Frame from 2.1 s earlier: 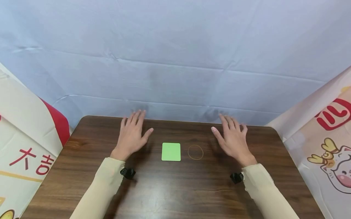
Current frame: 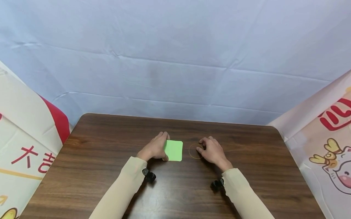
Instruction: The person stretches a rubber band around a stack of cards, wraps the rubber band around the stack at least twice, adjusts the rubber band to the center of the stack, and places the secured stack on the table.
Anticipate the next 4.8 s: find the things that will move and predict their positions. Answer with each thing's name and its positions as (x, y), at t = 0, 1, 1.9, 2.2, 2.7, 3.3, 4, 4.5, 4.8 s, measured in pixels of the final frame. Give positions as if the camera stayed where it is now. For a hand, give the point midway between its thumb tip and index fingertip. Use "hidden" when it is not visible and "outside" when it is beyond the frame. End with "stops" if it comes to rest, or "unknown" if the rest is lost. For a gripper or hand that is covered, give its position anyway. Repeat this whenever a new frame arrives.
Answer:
stack of green square cards: (173, 150) (174, 145) (174, 145) (174, 146) (173, 143) (172, 142) (172, 141) (173, 141) (176, 142)
thin tan rubber band: (196, 151) (196, 152) (197, 154) (198, 154) (201, 147) (204, 140) (200, 138) (195, 143) (194, 144)
left hand: (173, 150) (173, 142) (172, 145) (172, 145) (170, 145) stops
right hand: (202, 146) (204, 147) (203, 153) (202, 152) (204, 142) (207, 136) (201, 136) (194, 142) (193, 143)

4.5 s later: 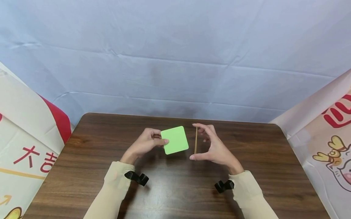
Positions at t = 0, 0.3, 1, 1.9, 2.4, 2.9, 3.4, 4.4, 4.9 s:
stack of green square cards: (174, 140) (177, 141) (181, 146) (184, 146) (183, 145) (178, 132) (172, 126) (166, 121) (167, 120)
thin tan rubber band: (196, 142) (195, 143) (191, 146) (190, 148) (190, 147) (186, 142) (184, 138) (180, 134) (178, 127)
left hand: (169, 143) (171, 144) (179, 146) (181, 147) (181, 145) (175, 134) (171, 130) (166, 125) (166, 124)
right hand: (196, 141) (195, 142) (191, 145) (189, 147) (190, 147) (191, 159) (191, 162) (189, 139) (189, 135)

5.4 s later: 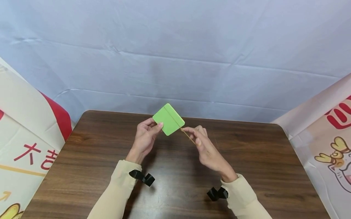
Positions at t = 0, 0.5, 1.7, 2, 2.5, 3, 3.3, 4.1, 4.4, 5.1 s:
stack of green square cards: (168, 119) (174, 129) (183, 142) (183, 143) (184, 142) (183, 142) (182, 141) (181, 141) (181, 142) (184, 140)
thin tan rubber band: (180, 128) (183, 135) (191, 140) (192, 141) (193, 140) (190, 142) (188, 141) (188, 141) (188, 142) (191, 141)
left hand: (167, 122) (171, 129) (181, 143) (182, 142) (183, 141) (181, 140) (179, 141) (174, 143) (176, 142) (183, 139)
right hand: (193, 135) (195, 137) (190, 142) (192, 144) (195, 143) (196, 140) (197, 138) (192, 143) stops

